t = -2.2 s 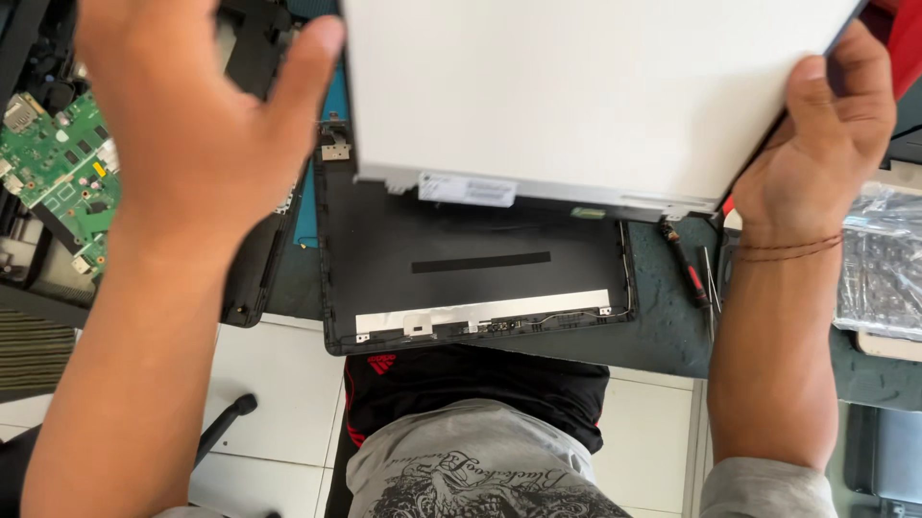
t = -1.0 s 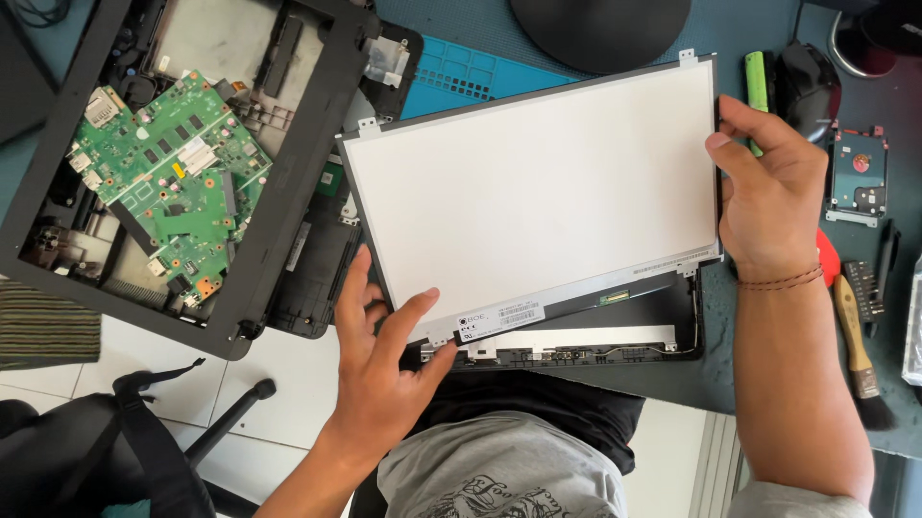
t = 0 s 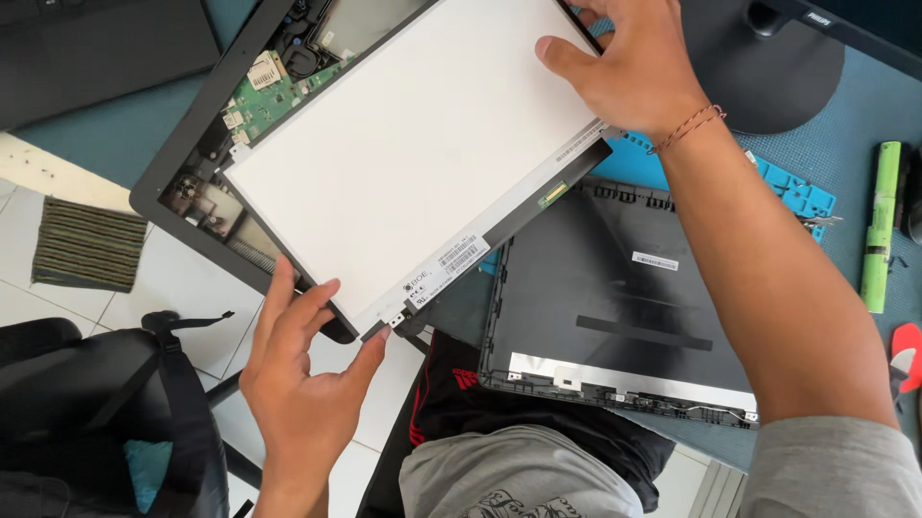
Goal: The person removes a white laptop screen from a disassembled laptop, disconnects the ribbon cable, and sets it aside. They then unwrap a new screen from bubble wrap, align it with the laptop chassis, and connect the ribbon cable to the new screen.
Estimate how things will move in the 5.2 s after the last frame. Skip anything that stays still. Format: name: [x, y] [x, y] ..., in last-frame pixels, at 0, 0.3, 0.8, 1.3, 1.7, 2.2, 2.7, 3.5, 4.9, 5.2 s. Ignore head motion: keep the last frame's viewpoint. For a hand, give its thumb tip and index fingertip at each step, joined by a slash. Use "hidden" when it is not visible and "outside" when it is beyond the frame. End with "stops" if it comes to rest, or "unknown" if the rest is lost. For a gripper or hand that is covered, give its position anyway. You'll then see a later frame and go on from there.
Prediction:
white-backed LCD panel with dark edges: [425, 151] [425, 145] [426, 145] [413, 144] [470, 187] [627, 233] [577, 226] [404, 160] [358, 129] [358, 129]
black laptop lid cover: [619, 302] [619, 302] [619, 302] [619, 302] [619, 302] [619, 302] [619, 302] [619, 302] [619, 302] [655, 294]
left hand: [383, 339]/[336, 295] [386, 320]/[338, 283] [383, 321]/[333, 274] [377, 321]/[314, 277] [392, 353]/[350, 323] [530, 342]/[503, 299] [448, 328]/[394, 273] [306, 325]/[262, 268] [375, 323]/[357, 309] [582, 358]/[580, 332]
right hand: [550, 55]/[567, 32] [546, 48]/[551, 15] [558, 42]/[573, 26] [593, 41]/[574, 54] [714, 153]/[707, 165] [834, 251]/[831, 261] [783, 272]/[801, 195] [583, 209]/[589, 66] [812, 306]/[815, 294] [776, 364]/[800, 353]

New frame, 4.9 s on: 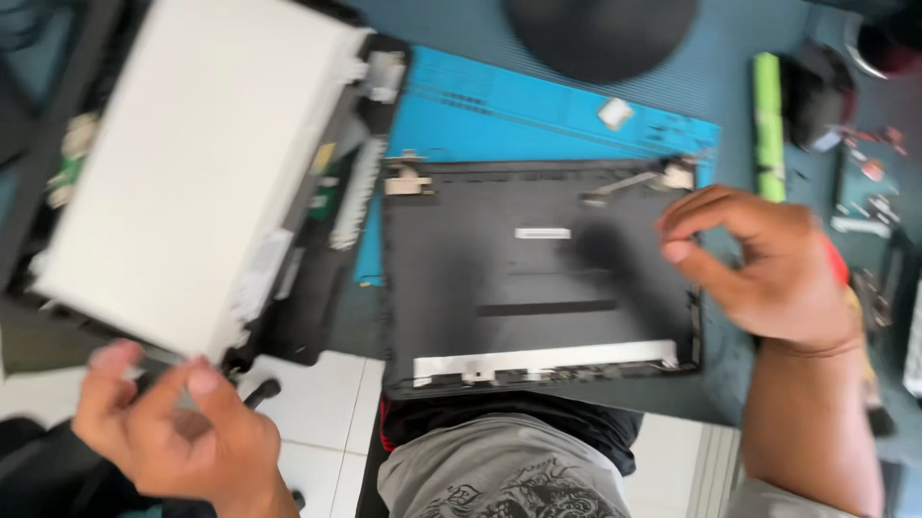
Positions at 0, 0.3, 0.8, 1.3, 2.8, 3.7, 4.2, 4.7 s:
white-backed LCD panel with silver edges: hidden hidden hidden hidden outside [815, 247] [842, 281] [779, 262]
black laptop lid cover: [540, 273] [526, 269] [517, 271] [518, 263] [539, 284] stops
left hand: [205, 380]/[200, 365] [466, 354]/[462, 327] [552, 367]/[544, 308] [589, 386]/[570, 315] outside [636, 273]/[607, 259] [695, 459]/[683, 434] [675, 443]/[639, 452]
right hand: [667, 256]/[668, 243] [669, 314]/[689, 298] [674, 344]/[693, 333] [824, 394]/[846, 360] outside outside outside [904, 147]/outside

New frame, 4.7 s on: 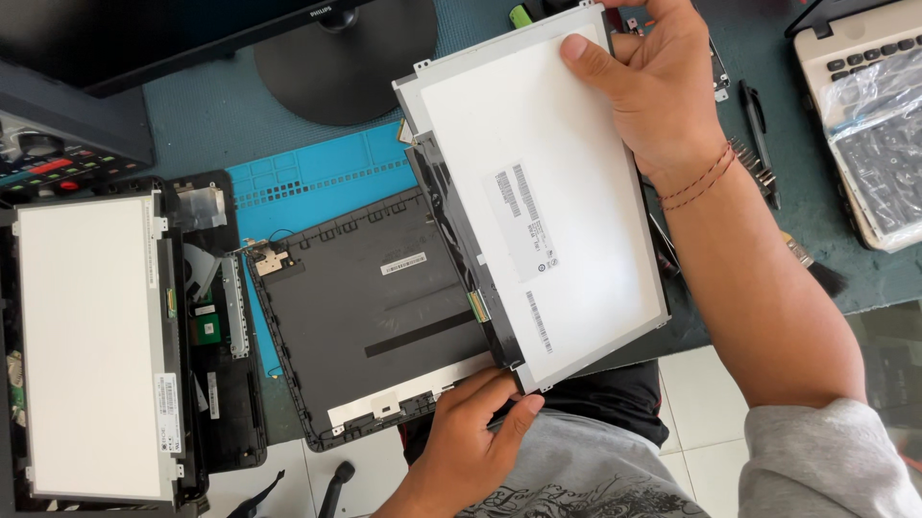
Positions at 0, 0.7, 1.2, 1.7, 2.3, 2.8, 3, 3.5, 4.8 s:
white-backed LCD panel with silver edges: [533, 201] [422, 209] [236, 138] [335, 113] [238, 112] [288, 116] [312, 120] stops
display ribbon cable: [445, 200] [445, 200] [445, 200] [445, 200] [445, 200] [447, 198] [447, 200] [452, 182] [432, 205]
left hand: [535, 404]/[524, 422] [367, 319]/[365, 306] [262, 251]/[213, 225] [226, 187]/[196, 148] [166, 186]/[161, 163] [223, 187]/[219, 173] [243, 188]/[244, 177] [244, 186]/[242, 171] [251, 184]/[248, 171]
right hand: [569, 52]/[601, 19] [425, 75]/[501, 57] [464, 168]/[460, 106] [494, 120]/[499, 61] [451, 238]/[438, 197] [446, 204]/[443, 198] [449, 206]/[448, 200] [456, 189]/[455, 194] [435, 233]/[438, 207]

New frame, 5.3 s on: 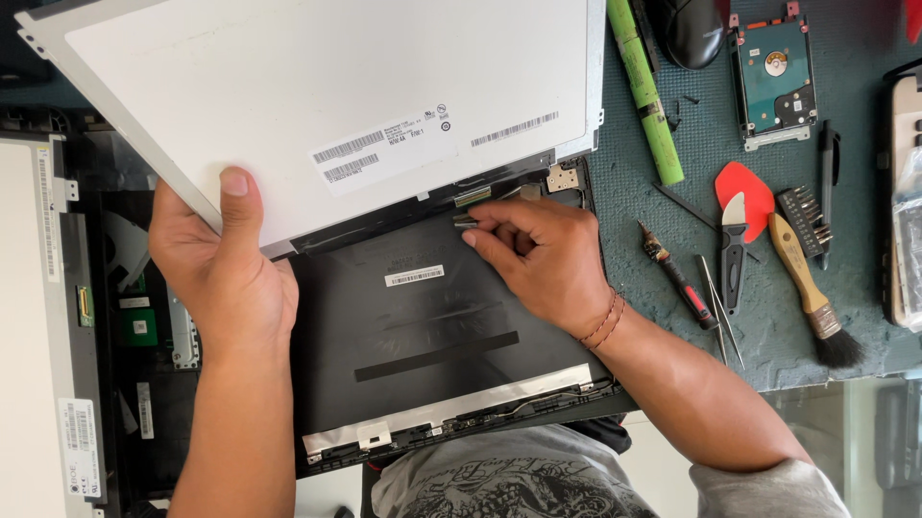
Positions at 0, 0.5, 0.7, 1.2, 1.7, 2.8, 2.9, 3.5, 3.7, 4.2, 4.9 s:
white-backed LCD panel with silver edges: [339, 89] [335, 89] [336, 90] [344, 92] [332, 90] [424, 133] [453, 211] [546, 384] [571, 380] [802, 350] outside
left hand: [235, 181]/[221, 145] [238, 181]/[221, 143] [239, 183]/[221, 143] [244, 185]/[231, 145] [235, 178]/[217, 141] [269, 238]/[241, 185] [175, 344]/[198, 221] [350, 478]/[313, 294] [405, 461]/[370, 282] [662, 437]/[654, 276] [839, 298]/[892, 245]
right hand: [469, 241]/[474, 223] [480, 239]/[473, 215] [481, 238]/[471, 214] [479, 242]/[481, 238] [476, 240]/[478, 226] [677, 168]/[722, 121] [748, 244]/[796, 217] [713, 346]/[728, 315] [769, 341]/[731, 273] outside outside

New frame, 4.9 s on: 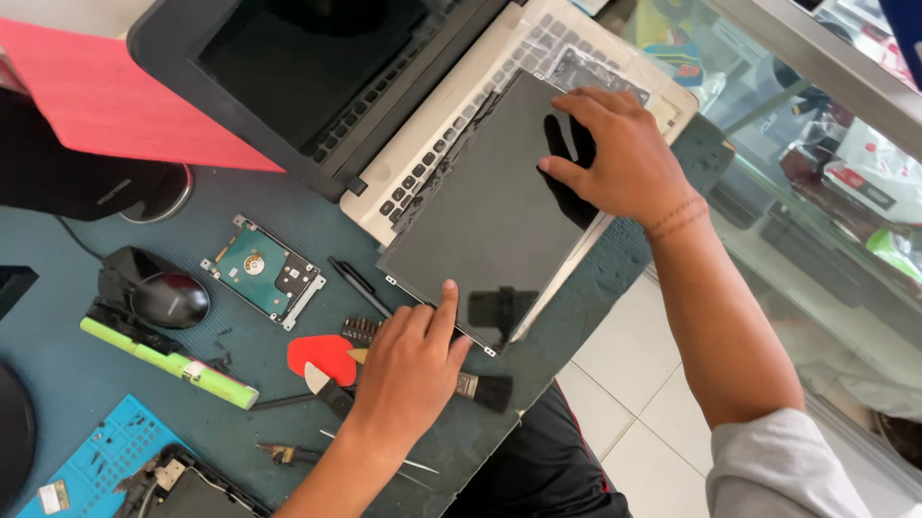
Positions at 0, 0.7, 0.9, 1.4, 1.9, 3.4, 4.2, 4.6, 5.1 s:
white-backed LCD panel with silver edges: [497, 209] [500, 204] [510, 181] [493, 253] [496, 268] [500, 250] [536, 464] stops
bubble-wrapped LCD panel: hidden hidden hidden hidden hidden outside outside [630, 181] [482, 501]
left hand: [466, 349]/[451, 292] [495, 310]/[467, 287] [551, 276]/[523, 240] [560, 316]/[515, 264] [540, 286]/[517, 282] [587, 318]/[528, 246] [801, 27]/[742, 47] [606, 372]/[596, 289] outside
right hand: [544, 168]/[556, 112] [558, 160]/[574, 147] [563, 153]/[577, 142] outside outside [638, 19]/[602, 16] [779, 259]/[716, 279] [670, 405]/[698, 330] [686, 478]/[614, 473]

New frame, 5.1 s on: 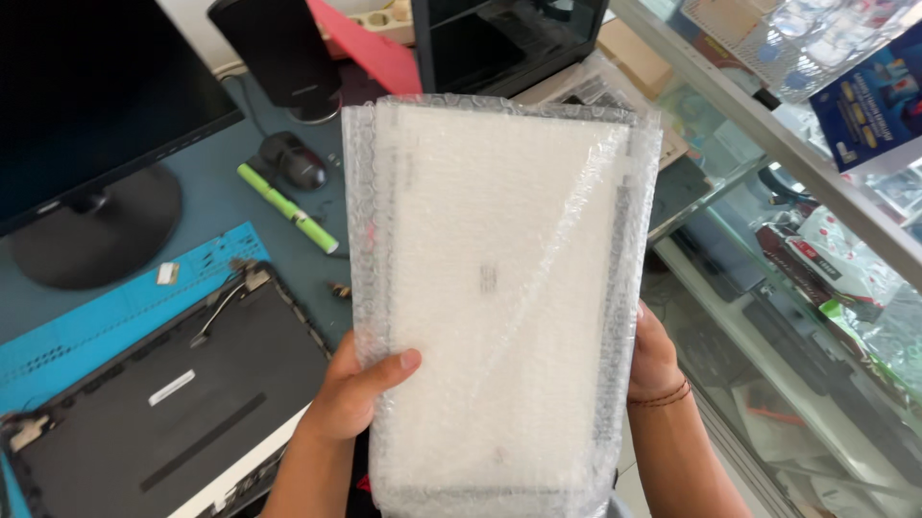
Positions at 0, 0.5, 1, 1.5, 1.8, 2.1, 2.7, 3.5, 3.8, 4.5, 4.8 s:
bubble-wrapped LCD panel: [497, 295] [461, 312] [470, 261] [439, 281] [271, 254] [410, 229] [396, 236] [496, 214] [501, 211] [509, 233] [509, 223]
left hand: [410, 361]/[417, 309] [314, 345]/[336, 310] [477, 395]/[496, 377] [377, 328]/[368, 303] [251, 327]/[244, 287] [338, 315]/[333, 287] [335, 304]/[336, 302] [363, 314]/[391, 283] [387, 327]/[392, 290] [456, 400]/[435, 393] [439, 344]/[401, 331]
right hand: [639, 314]/[590, 305] [561, 335]/[544, 305] [567, 327]/[562, 313] [650, 333]/[631, 318] [733, 304]/[698, 286] [692, 317]/[667, 290] [548, 287]/[528, 266] [589, 256]/[589, 227] [585, 265]/[584, 241] [604, 246]/[599, 208] [604, 233]/[603, 199]

